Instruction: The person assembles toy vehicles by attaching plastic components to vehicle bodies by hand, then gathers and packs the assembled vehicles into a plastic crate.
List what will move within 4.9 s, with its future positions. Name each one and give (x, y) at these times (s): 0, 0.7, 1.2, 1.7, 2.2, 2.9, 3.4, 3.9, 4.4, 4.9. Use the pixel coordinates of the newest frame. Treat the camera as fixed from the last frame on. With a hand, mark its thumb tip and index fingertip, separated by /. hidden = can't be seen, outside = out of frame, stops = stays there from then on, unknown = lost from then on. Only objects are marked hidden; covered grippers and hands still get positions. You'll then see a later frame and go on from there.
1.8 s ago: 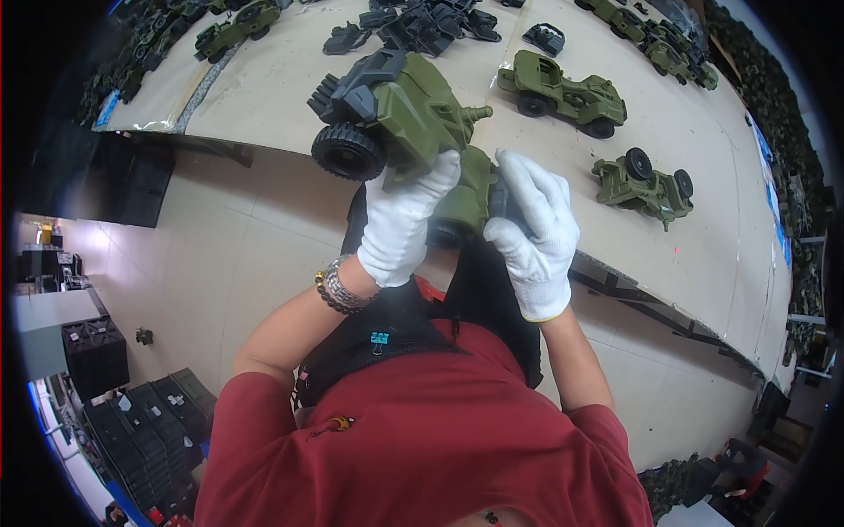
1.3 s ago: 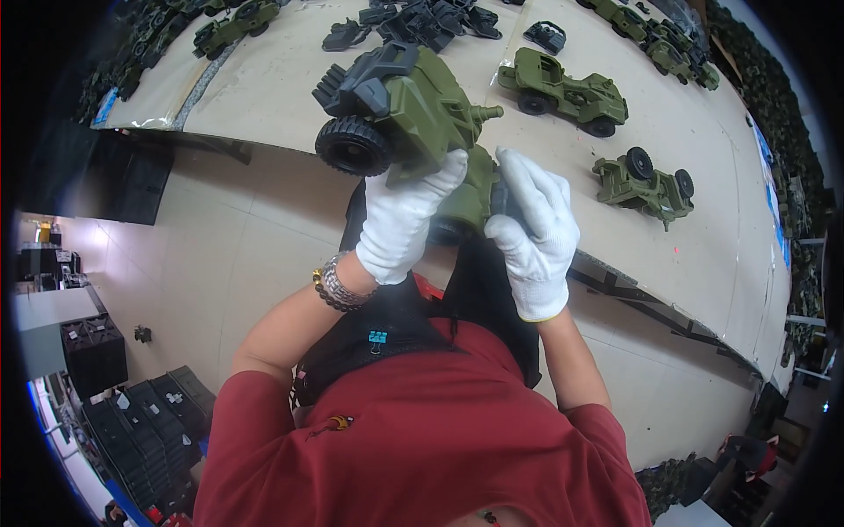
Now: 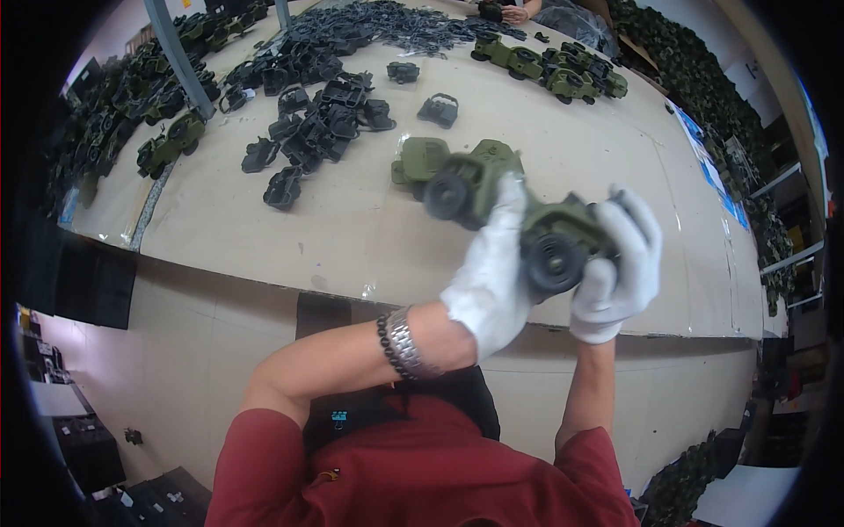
green toy jeep: (517, 217) (539, 135) (546, 103) stops
green toy jeep: (442, 163) (458, 173) (333, 244) (324, 238) (378, 242) (405, 293) (372, 268) (376, 266) (386, 245) (454, 255)
dark gray plastic seat part: (439, 109) (439, 109) (437, 129) (416, 251) (409, 279) (445, 334) (438, 326) (433, 329) (464, 302) (543, 244)
left hand: (506, 176)/(559, 199) (427, 202)/(428, 145) (289, 270)/(303, 199) (306, 273)/(272, 207) (333, 260)/(341, 269) (384, 327)/(419, 309) (411, 367)/(398, 276) (415, 368)/(391, 286) (435, 322)/(433, 269) (503, 247)/(524, 247)
right hand: (590, 252)/(607, 202) (499, 84)/(518, 66) (434, 145)/(437, 126) (406, 271)/(428, 205) (406, 290)/(405, 248) (452, 347)/(435, 313) (437, 348)/(436, 295) (428, 354)/(429, 302) (436, 367)/(464, 262) (525, 323)/(554, 241)

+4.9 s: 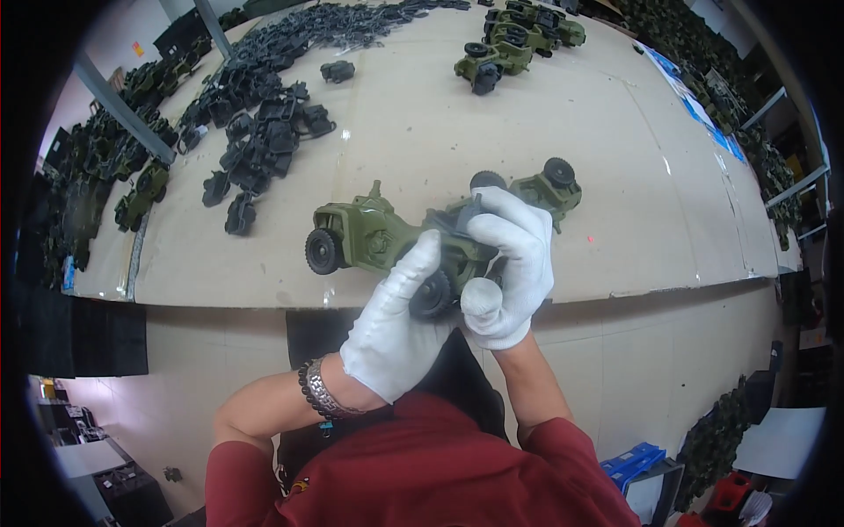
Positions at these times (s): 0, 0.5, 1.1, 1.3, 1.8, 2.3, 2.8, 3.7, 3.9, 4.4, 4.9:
green toy jeep: (402, 246) (428, 24) (445, 21) stops
green toy jeep: (534, 198) (510, 208) (480, 197) (426, 224) (285, 295) (272, 308) (285, 266) (288, 265) (317, 286) (430, 246) (448, 89)
dark gray plastic seat part: (316, 121) (316, 121) (316, 121) (316, 121) (326, 117) (417, 174) (371, 257) (352, 293) (350, 296) (484, 235) (485, 80)
left hand: (419, 234)/(459, 226) outside/(414, 11) (343, 172)/(347, 165) (342, 198)/(361, 187) (265, 312)/(293, 279) (247, 322)/(273, 275) (274, 272)/(289, 249) (288, 275)/(299, 251) (290, 263)/(338, 256) (427, 220)/(471, 227) (450, 64)/(473, 76)
right hand: (448, 319)/(480, 214) (558, 233)/(564, 167) (522, 221)/(530, 166) (481, 235)/(460, 170) (317, 123)/(324, 81) (410, 195)/(405, 152) (357, 294)/(337, 235) (335, 354)/(323, 260) (321, 418)/(331, 276) (454, 304)/(509, 216) (553, 230)/(572, 204)

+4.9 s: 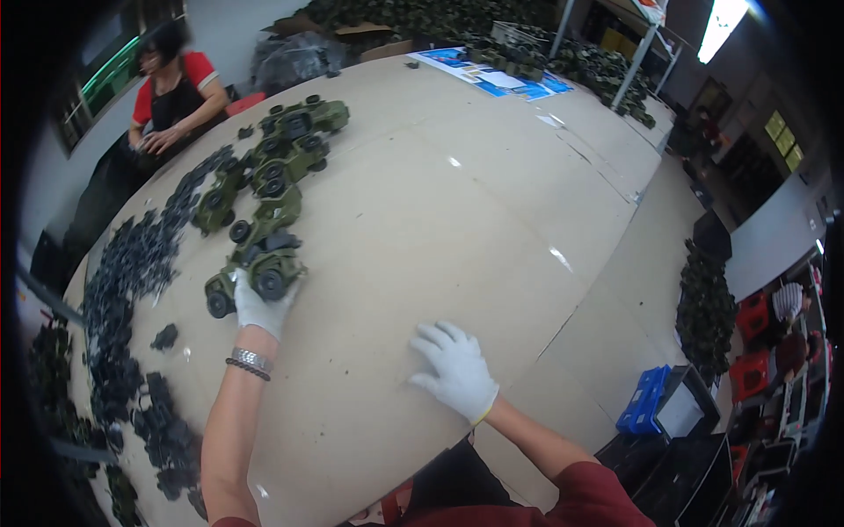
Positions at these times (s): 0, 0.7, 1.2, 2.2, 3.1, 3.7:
green toy jeep: (253, 279) (225, 229) (225, 229) (225, 229) (225, 229) hidden
left hand: (236, 265)/(264, 253) (314, 312)/(275, 306) (431, 375)/(364, 320) (513, 249)/(497, 243) (580, 161)/(571, 148) (552, 116)/(533, 103)
right hand: (415, 376)/(418, 339) (453, 361)/(440, 359) (626, 444)/(616, 459) (657, 357)/(654, 355) (644, 162)/(641, 162) (564, 59)/(561, 57)

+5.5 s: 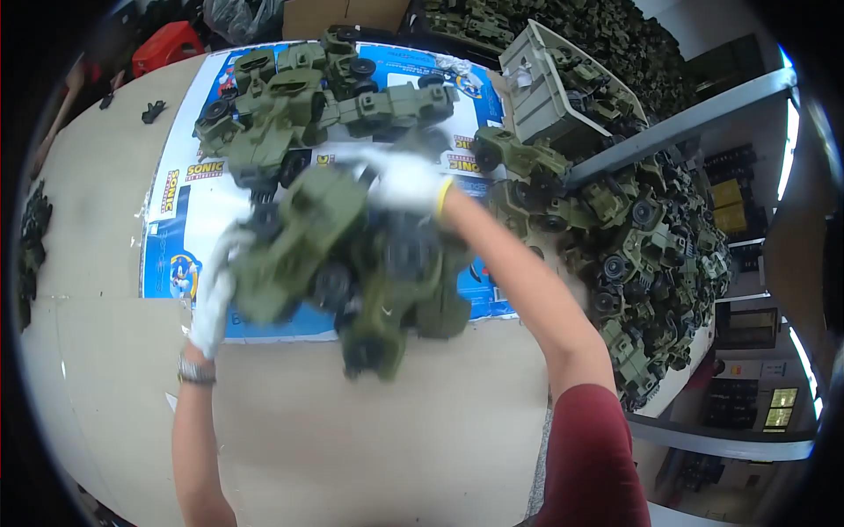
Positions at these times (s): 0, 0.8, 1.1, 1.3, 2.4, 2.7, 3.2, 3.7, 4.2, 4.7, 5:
gray plastic crate of toy jeeps: (570, 92) (546, 77) (548, 77) (540, 76) (520, 69) (489, 67) (398, 98) (317, 244) (336, 213) stops
bunch of green toy jeeps: (356, 257) (334, 284) (349, 282) (345, 281) (352, 282) (342, 296) (348, 398) (347, 486) (360, 523) (368, 479) (301, 481)
left hand: (210, 267)/(232, 234) (310, 47)/(283, 27) (336, 44)/(328, 44) (337, 81)/(360, 49) (320, 100)/(349, 77) (301, 139)/(344, 111) (269, 300)/(303, 219) (264, 428)/(267, 373) outside/(199, 513) outside outside/(281, 526)
right hand: (369, 197)/(346, 158) (554, 103)/(569, 100) (558, 111)/(570, 107) (556, 100)/(569, 98) (449, 37)/(468, 37) (438, 60)/(457, 63) (341, 189)/(351, 179) (347, 395)/(335, 387) (496, 521)/(525, 458) (495, 494)/(494, 449) (440, 511)/(434, 464)

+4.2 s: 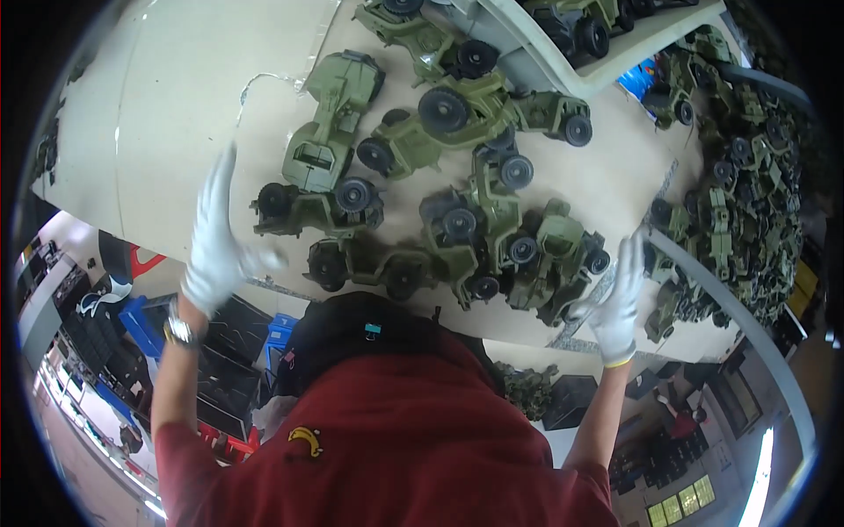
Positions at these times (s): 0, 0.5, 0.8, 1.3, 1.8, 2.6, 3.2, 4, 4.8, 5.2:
bunch of green toy jeeps: (435, 217) (442, 203) (371, 174) (153, 144) (91, 126) (91, 126) (125, 109) (115, 120) (113, 125) (125, 105)
small bunch of green toy jeeps: hidden outside outside outside outside (167, 77) (139, 118) (135, 116) (128, 127) (124, 121)
left hand: (295, 254)/(234, 148) (360, 289)/(365, 261) (288, 246)/(310, 231) (115, 187)/(136, 171) (76, 175)/(79, 174) (186, 148)/(147, 117) (159, 151)/(124, 160) (168, 149)/(133, 158) (175, 156)/(139, 163) (178, 153)/(139, 161)
right hand: (564, 303)/(631, 236) (544, 298)/(578, 238) (496, 277)/(528, 209) (196, 192)/(199, 123) (152, 31)/outside (178, 32)/(171, 35) unknown

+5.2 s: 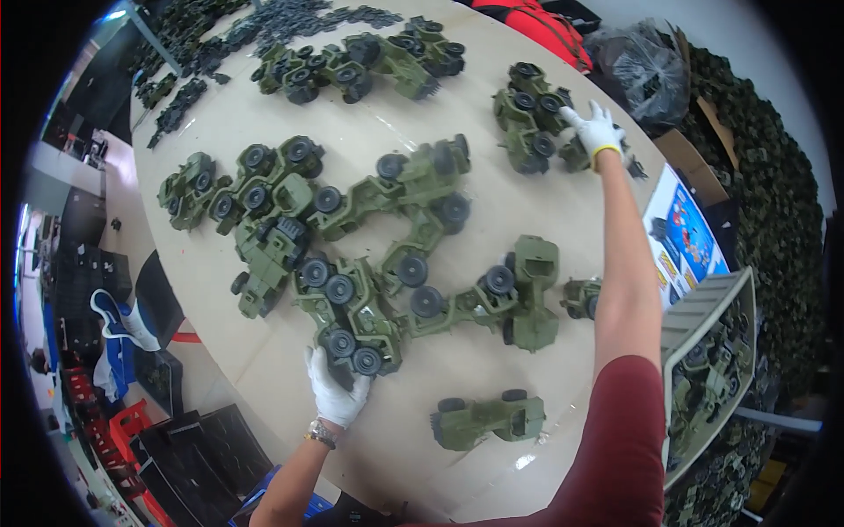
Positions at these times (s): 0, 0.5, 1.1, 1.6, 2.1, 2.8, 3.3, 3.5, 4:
pair of green toy jeeps: (530, 116) (492, 133) (437, 129) (437, 129) (437, 129) (437, 129) (437, 129) hidden hidden
green toy jeep: (587, 145) (555, 122) (495, 128) (495, 128) hidden hidden hidden hidden hidden
small dark gray plastic part: (637, 167) (637, 167) (637, 167) (637, 167) (617, 160) hidden hidden hidden hidden
small dark gray plastic part: hidden hidden (558, 100) (558, 100) (558, 100) (587, 118) (609, 133) (617, 139) hidden
left hand: (358, 376)/(312, 350) (355, 377)/(312, 352) (342, 373)/(300, 344) (346, 380)/(294, 351) (346, 391)/(293, 361) (345, 422)/(303, 391) (357, 432)/(327, 397) (347, 401)/(303, 370) (377, 434)/(349, 406)
right hand: (556, 111)/(587, 100) (519, 133)/(531, 140) (578, 163)/(583, 154) (635, 207)/(646, 200) (610, 168)/(616, 164) (575, 102)/(562, 80) (586, 114)/(582, 108) (619, 150)/(612, 135) (626, 263)/(624, 257)

